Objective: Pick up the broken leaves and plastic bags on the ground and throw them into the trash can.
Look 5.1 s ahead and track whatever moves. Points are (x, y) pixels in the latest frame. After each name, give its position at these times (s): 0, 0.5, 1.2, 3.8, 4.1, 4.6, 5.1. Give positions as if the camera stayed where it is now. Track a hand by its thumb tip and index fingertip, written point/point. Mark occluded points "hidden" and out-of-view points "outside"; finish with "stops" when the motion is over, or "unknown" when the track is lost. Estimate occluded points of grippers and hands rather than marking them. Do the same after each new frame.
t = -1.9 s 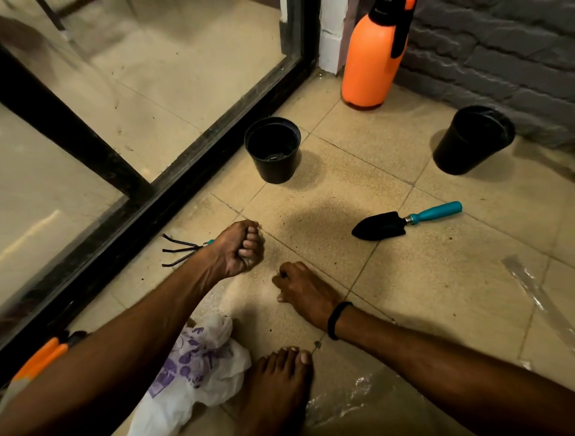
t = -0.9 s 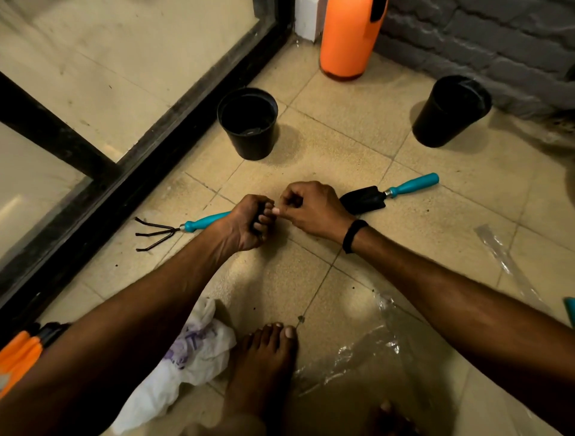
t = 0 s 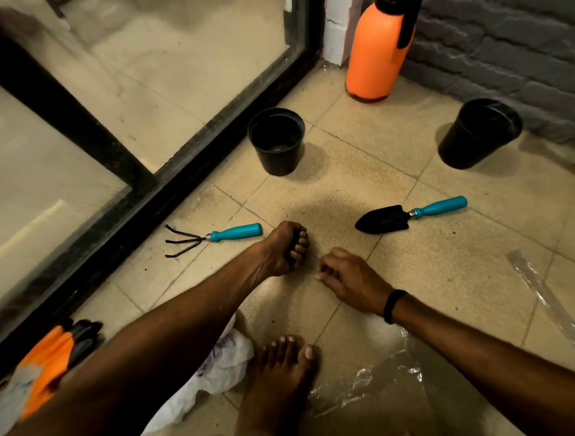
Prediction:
handful of broken leaves: (293, 245) (316, 231) (538, 272) outside outside outside outside
left hand: (302, 235)/(301, 236) (328, 214)/(329, 218) (567, 272)/(568, 266) outside outside outside outside
right hand: (316, 276)/(320, 276) (336, 209)/(333, 210) outside outside outside outside outside

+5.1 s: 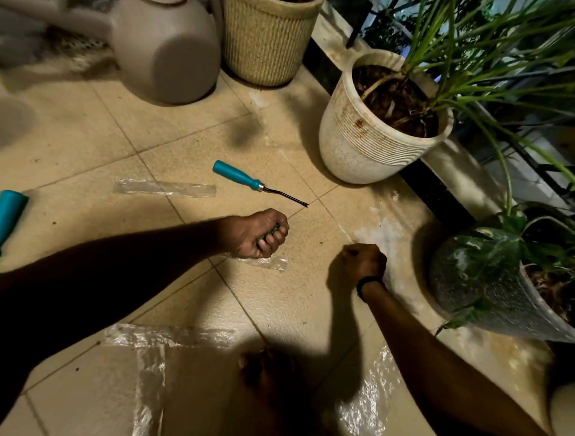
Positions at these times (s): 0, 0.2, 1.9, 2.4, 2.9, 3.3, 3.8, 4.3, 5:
handful of broken leaves: (266, 236) (267, 237) hidden hidden hidden hidden outside outside hidden
right hand: (345, 253)/(343, 250) (345, 254)/(340, 253) (83, 213)/(80, 202) outside outside outside outside outside unknown

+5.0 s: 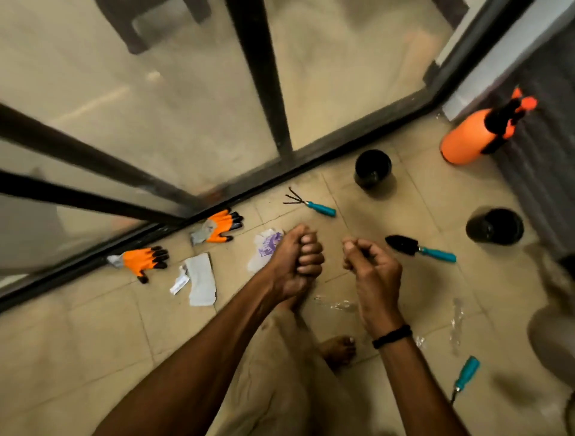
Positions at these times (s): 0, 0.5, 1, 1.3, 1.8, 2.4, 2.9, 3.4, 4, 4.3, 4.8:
left hand: (310, 236)/(295, 246) (77, 329)/(57, 352) outside outside outside outside outside outside outside outside (81, 374)/(87, 359)
right hand: (343, 245)/(340, 243) (159, 295)/(160, 299) outside outside outside outside outside outside outside outside (119, 399)/(107, 407)

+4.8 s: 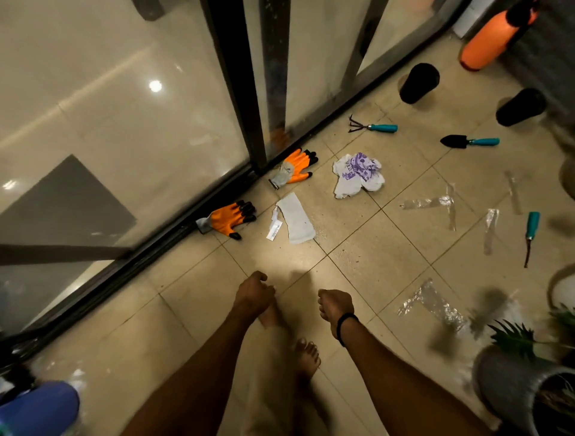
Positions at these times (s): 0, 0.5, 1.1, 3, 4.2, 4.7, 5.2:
white paper sheet: (296, 218) (293, 213) (328, 261) (359, 321) (64, 417) (26, 434) outside
small white wrapper: (274, 226) (274, 226) (284, 224) (369, 255) outside outside outside
wide clear plastic bag: (433, 304) (433, 304) (433, 304) (372, 257) outside outside outside
left hand: (274, 285)/(265, 278) (275, 236)/(262, 221) (287, 232)/(283, 234) (361, 243)/(363, 247) outside outside outside
right hand: (320, 293)/(316, 299) (290, 227)/(308, 215) (334, 259)/(338, 256) (368, 291)/(368, 288) outside outside outside

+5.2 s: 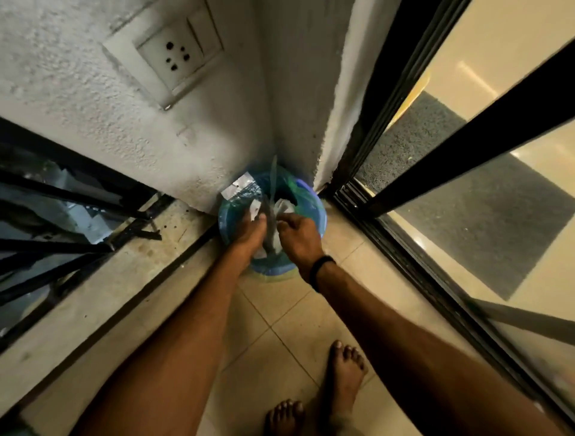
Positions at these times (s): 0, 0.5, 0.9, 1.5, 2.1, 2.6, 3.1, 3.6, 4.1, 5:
white plastic bag with purple print: outside outside outside outside outside outside outside outside outside (259, 209)
white paper sheet: (283, 216) (287, 227) (287, 227) (287, 227) (287, 227) (287, 227) (287, 227) (287, 227) (287, 227) hidden
wide clear plastic bag: (244, 193) (257, 228) (257, 228) (257, 228) (257, 228) (257, 228) (257, 228) (257, 228) (257, 228) hidden
left hand: (263, 216)/(256, 212) (373, 366)/(363, 334) outside outside outside outside outside outside outside (269, 229)/(265, 213)
right hand: (283, 228)/(273, 223) outside/(442, 421) outside outside outside outside outside outside outside (271, 202)/(277, 206)

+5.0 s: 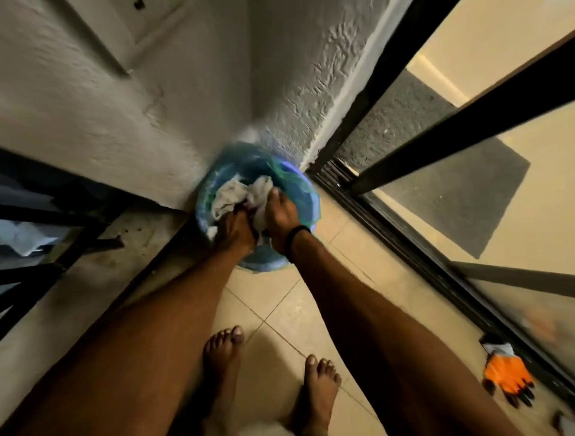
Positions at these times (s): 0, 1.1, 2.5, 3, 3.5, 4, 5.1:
left hand: (257, 220)/(249, 203) outside outside outside outside unknown
right hand: (259, 190)/(263, 194) outside outside outside outside unknown

